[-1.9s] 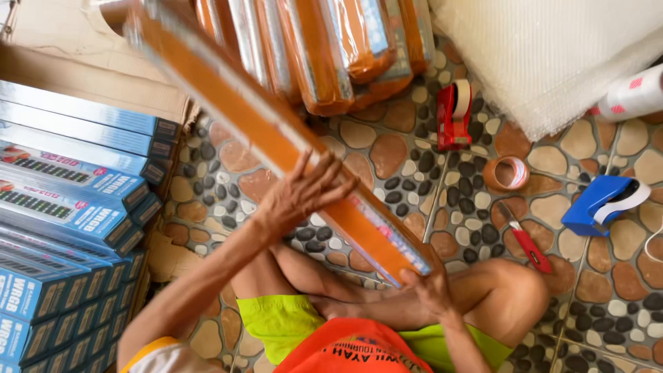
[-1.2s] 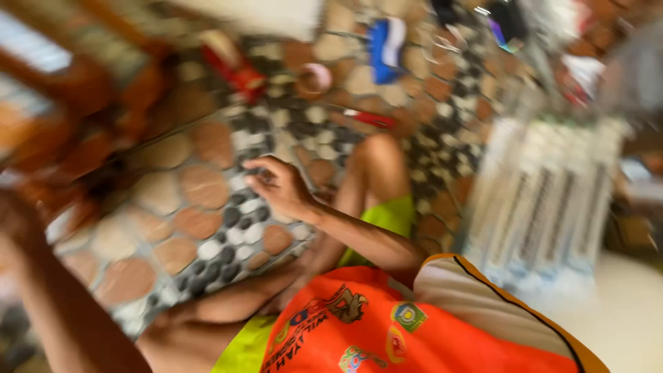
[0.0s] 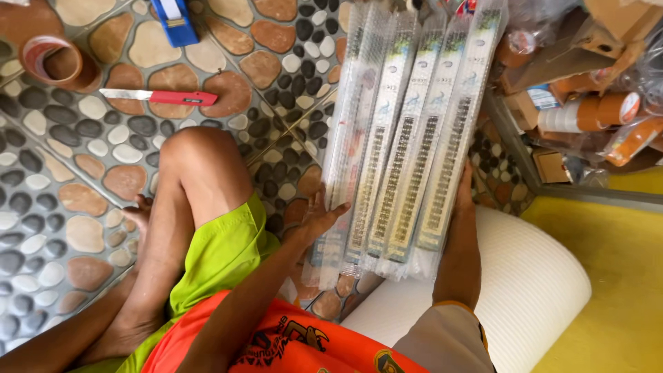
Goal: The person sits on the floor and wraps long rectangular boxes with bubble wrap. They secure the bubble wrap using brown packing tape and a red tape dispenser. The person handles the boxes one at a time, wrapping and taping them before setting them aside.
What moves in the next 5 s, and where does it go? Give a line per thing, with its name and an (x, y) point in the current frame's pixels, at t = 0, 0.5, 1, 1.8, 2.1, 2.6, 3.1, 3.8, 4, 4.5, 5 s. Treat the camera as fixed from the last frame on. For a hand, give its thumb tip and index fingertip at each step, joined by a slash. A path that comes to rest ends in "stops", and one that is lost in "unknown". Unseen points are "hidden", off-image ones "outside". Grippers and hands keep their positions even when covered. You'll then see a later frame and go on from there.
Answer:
long bubble-wrapped blue and white box: (347, 145) (303, 166) (228, 183) outside outside outside outside outside outside outside outside
bunch of long bubble-wrapped white boxes: (425, 145) (379, 158) (179, 184) stops
left hand: (354, 202)/(322, 189) (321, 218)/(295, 204) (145, 207)/(157, 185) outside outside outside outside outside outside outside outside
right hand: (453, 144)/(461, 161) (425, 158)/(432, 163) (283, 198)/(293, 140) (48, 269)/outside outside outside outside outside outside outside (74, 75)/(79, 73)

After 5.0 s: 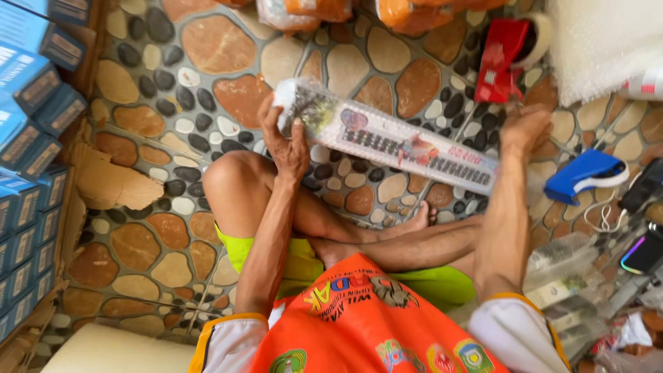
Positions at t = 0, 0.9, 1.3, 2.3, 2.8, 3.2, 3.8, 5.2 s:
long bubble-wrapped blue and white box: (404, 147) (407, 144) (404, 146) (401, 143) (400, 146) (407, 150) (384, 149) (467, 178)
red tape dispenser: (510, 58) (488, 67) (477, 78) (488, 53) (489, 62) stops
left hand: (295, 117)/(282, 106) (297, 108)/(291, 106) (298, 110)/(291, 102) (273, 103)/(268, 107) (267, 109)/(265, 108) (298, 110)/(274, 100) (261, 117)/(241, 98) (532, 193)/(526, 182)
right hand: (506, 103)/(511, 108) (472, 98)/(477, 103) (285, 92)/(312, 87) (471, 84)/(492, 82) (477, 96)/(479, 101) (330, 99)/(338, 99) (331, 124)/(345, 118) (507, 191)/(499, 184)

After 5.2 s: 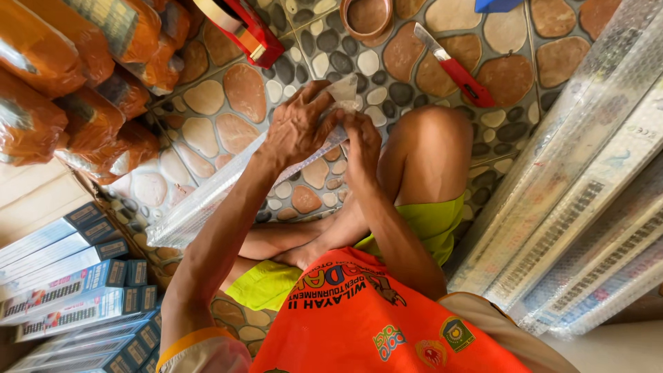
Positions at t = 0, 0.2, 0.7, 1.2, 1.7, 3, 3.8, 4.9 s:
long bubble-wrapped blue and white box: (249, 171) (250, 170) (244, 179) (233, 183) (202, 179) (179, 188) (180, 184) (168, 183)
red tape dispenser: (243, 29) (243, 29) (243, 29) (243, 29) (243, 29) (255, 39) (274, 46) (274, 46)
left hand: (341, 111)/(334, 102) (334, 118)/(319, 73) (327, 124)/(316, 113) (312, 126)/(314, 95) (278, 102)/(276, 97) (248, 106)/(232, 89) (256, 103)/(237, 94) (250, 110)/(188, 56)
right hand: (348, 116)/(349, 110) (340, 120)/(348, 95) (331, 125)/(336, 100) (331, 132)/(324, 118) (292, 113)/(286, 100) (275, 54)/(293, 59) (267, 103)/(283, 119) (296, 61)/(309, 58)

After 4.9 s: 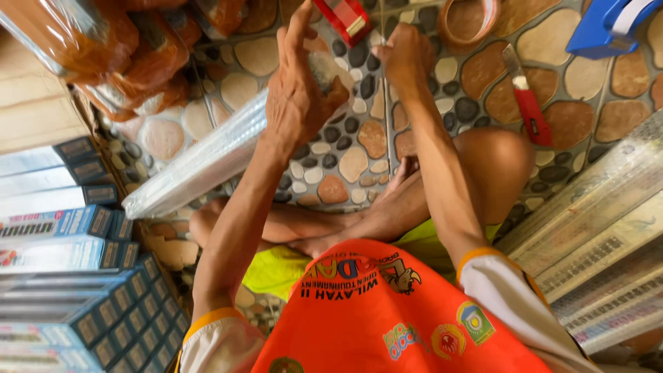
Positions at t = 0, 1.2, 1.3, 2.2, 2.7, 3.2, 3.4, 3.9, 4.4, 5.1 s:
long bubble-wrapped blue and white box: (228, 145) (263, 141) (269, 138) (296, 145) stops
brown packing tape roll: (468, 21) (468, 21) (468, 21) (360, 200) (313, 230) (307, 237) (307, 235) (315, 226) (311, 212) (141, 223)
left hand: (331, 88)/(304, 12) (311, 156)/(301, 98) (305, 153)/(285, 117) (340, 230)/(329, 182) (338, 250)/(318, 251) (334, 255)/(316, 260) (335, 252)/(317, 258) (339, 242)/(326, 245) (336, 231)/(321, 230) (165, 224)/(144, 214)
right hand: (371, 47)/(386, 48) (408, 79)/(391, 66) (433, 60)/(416, 51) (381, 197)/(371, 190) (319, 253)/(337, 205) (318, 258)/(339, 218) (316, 258)/(329, 218) (341, 232)/(342, 225) (343, 241)/(343, 219) (540, 44)/(551, 54)

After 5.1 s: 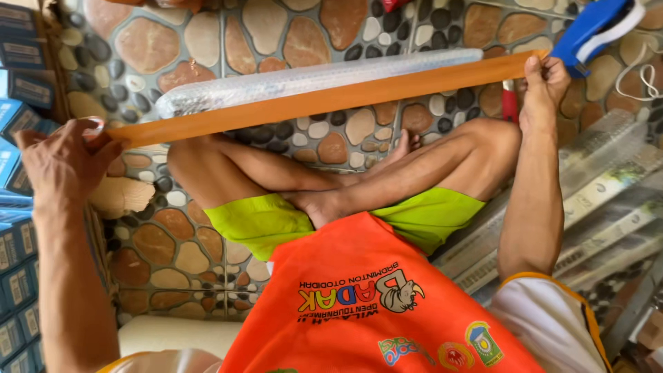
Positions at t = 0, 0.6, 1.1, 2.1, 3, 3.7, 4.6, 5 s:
long bubble-wrapped blue and white box: (319, 81) (317, 88) (322, 76) (314, 78) (318, 86) (300, 98) (323, 70) (306, 68)
brown packing tape roll: (91, 135) (142, 111) (143, 120) (85, 71) (152, 72) (479, 90) (495, 97) (448, 80)
left hand: (127, 143)/(96, 125) (160, 112)/(144, 101) (145, 93)/(143, 88) (141, 73)/(73, 81) (163, 91)/(157, 51) (164, 101)/(148, 51) (478, 75)/(484, 50) (510, 21)/(463, 47)
right hand: (533, 55)/(537, 66) (471, 68)/(471, 61) (458, 83)/(456, 84) (54, 64)/(89, 52) (151, 83)/(172, 70) (455, 93)/(481, 90) (502, 60)/(497, 78) (474, 80)/(456, 69)

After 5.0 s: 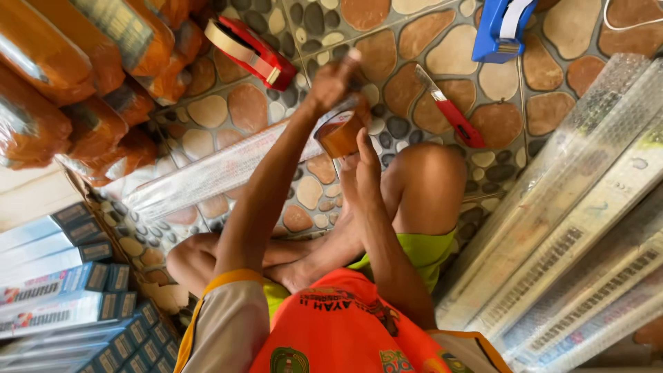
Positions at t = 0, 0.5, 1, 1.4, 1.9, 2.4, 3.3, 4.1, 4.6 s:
long bubble-wrapped blue and white box: (238, 164) (227, 160) (271, 152) (278, 148) (286, 143) (275, 143) (236, 168) (222, 188) (264, 158)
brown packing tape roll: (341, 134) (331, 112) (375, 91) (189, 200) (153, 217) (155, 215) (149, 220) (146, 216) (197, 199)
left hand: (363, 58)/(352, 88) (338, 133)/(329, 112) (386, 108)/(372, 94) (218, 197)/(203, 191) (167, 209)/(151, 220) (158, 202)/(156, 201) (170, 209)/(140, 235) (173, 213)/(159, 214) (182, 198)/(176, 194)
right hand: (362, 125)/(350, 115) (359, 142)/(354, 73) (380, 120)/(363, 64) (386, 115)/(370, 58) (391, 113)/(376, 54) (380, 117)/(369, 51) (188, 190)/(176, 176) (120, 237)/(135, 218) (197, 212)/(209, 195)

